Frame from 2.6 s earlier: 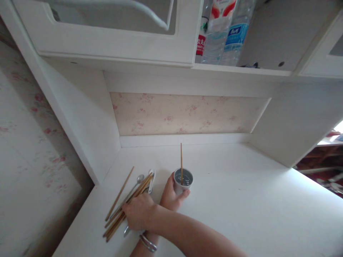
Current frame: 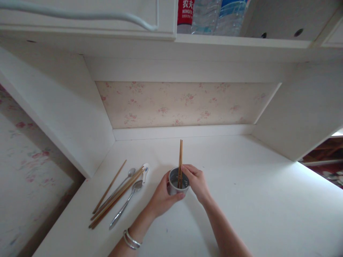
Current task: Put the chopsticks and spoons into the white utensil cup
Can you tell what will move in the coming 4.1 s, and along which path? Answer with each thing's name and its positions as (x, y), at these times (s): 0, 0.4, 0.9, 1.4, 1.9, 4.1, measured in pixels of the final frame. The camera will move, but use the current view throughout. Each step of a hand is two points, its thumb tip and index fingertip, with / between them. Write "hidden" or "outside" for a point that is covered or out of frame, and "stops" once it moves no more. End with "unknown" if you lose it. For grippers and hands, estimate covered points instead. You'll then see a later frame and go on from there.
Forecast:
wooden chopstick: (117, 196) (117, 196) (117, 196) (130, 182) (151, 151) (177, 162)
left hand: (185, 195)/(177, 171) (185, 195)/(178, 171) (137, 178)/(136, 182) (128, 184)/(126, 187) (152, 151)/(151, 152) unknown
right hand: (182, 166)/(178, 167) (184, 166)/(177, 166) (186, 166)/(178, 168) (187, 166)/(178, 168) (187, 166)/(178, 168) (124, 202)/(124, 205)

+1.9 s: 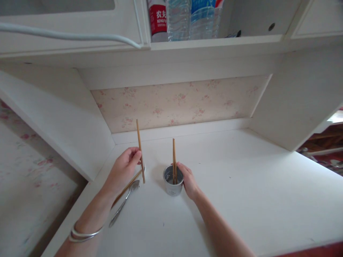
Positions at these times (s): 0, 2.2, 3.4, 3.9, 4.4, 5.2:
wooden chopstick: (140, 151) (168, 160) stops
wooden chopstick: (125, 189) (125, 189) (101, 192) (182, 143) (173, 161) (174, 162)
right hand: (179, 163)/(171, 166) (120, 200)/(121, 203) (120, 181)/(113, 177) (179, 146)/(183, 141) (173, 158)/(172, 164) (175, 164)/(171, 164)

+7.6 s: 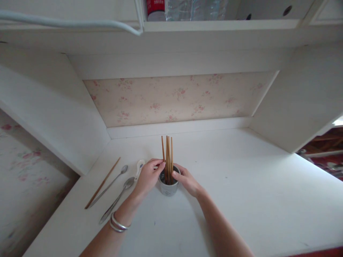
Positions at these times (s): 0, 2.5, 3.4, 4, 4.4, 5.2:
wooden chopstick: (103, 183) (103, 182) (163, 151) (179, 157) (177, 155) (176, 159)
left hand: (165, 162)/(168, 162) (173, 192)/(167, 167) (174, 185)/(169, 166) (174, 191)/(168, 166) stops
right hand: (172, 172)/(165, 165) (101, 181)/(104, 175) (155, 160)/(154, 153) (177, 157)/(178, 151) (174, 157)/(175, 152) (171, 167)/(168, 165)

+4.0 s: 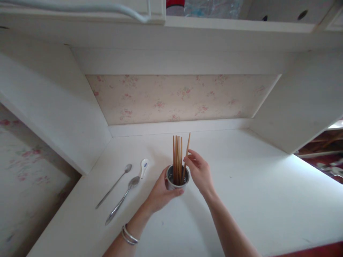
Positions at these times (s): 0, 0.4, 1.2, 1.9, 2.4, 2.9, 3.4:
large metal spoon: (123, 199) (123, 199) (123, 199) (123, 199) (122, 204) (122, 198) (164, 162)
left hand: (184, 192)/(176, 166) (184, 191)/(175, 166) (184, 192)/(175, 166) (135, 189)/(135, 189) (128, 186)/(127, 190) (125, 193)/(124, 199) (163, 157)/(160, 158)
right hand: (186, 157)/(186, 150) (183, 156)/(183, 152) (180, 167)/(176, 165) (182, 168)/(179, 165) (183, 170)/(179, 166) (184, 168)/(179, 165) (186, 168)/(179, 165)

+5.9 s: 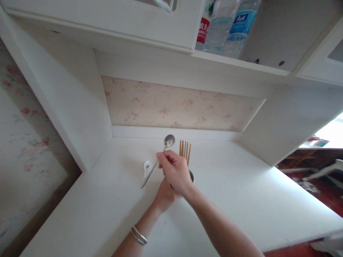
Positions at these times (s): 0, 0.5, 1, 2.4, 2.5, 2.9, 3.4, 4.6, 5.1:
white utensil cup: (188, 178) (184, 180) (183, 180) (187, 182) (188, 183) (189, 183) (189, 184) hidden (208, 158)
large metal spoon: hidden (180, 166) (180, 166) (180, 166) (180, 166) (180, 166) (180, 166) (180, 166) (212, 147)
long thin metal spoon: (159, 160) (196, 167) (192, 166) (192, 166) (192, 166) (192, 166) (192, 166) (192, 166) (222, 151)
white ceramic spoon: (146, 168) (146, 168) (146, 168) (152, 163) (158, 158) (187, 164) (182, 163) (180, 178) (207, 152)
right hand: (159, 154)/(159, 164) (194, 165)/(193, 172) (190, 174)/(187, 166) (192, 177)/(183, 170) stops

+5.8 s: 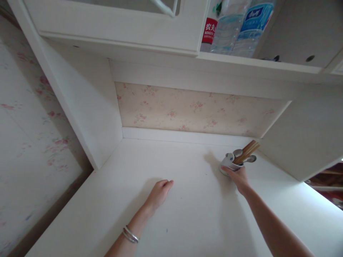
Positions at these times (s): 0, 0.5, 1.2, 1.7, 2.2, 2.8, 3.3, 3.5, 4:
left hand: (174, 180)/(167, 190) (174, 181)/(168, 191) (174, 183)/(174, 192) stops
right hand: (223, 166)/(228, 161) (237, 171)/(258, 170) (174, 182)/(174, 194) stops

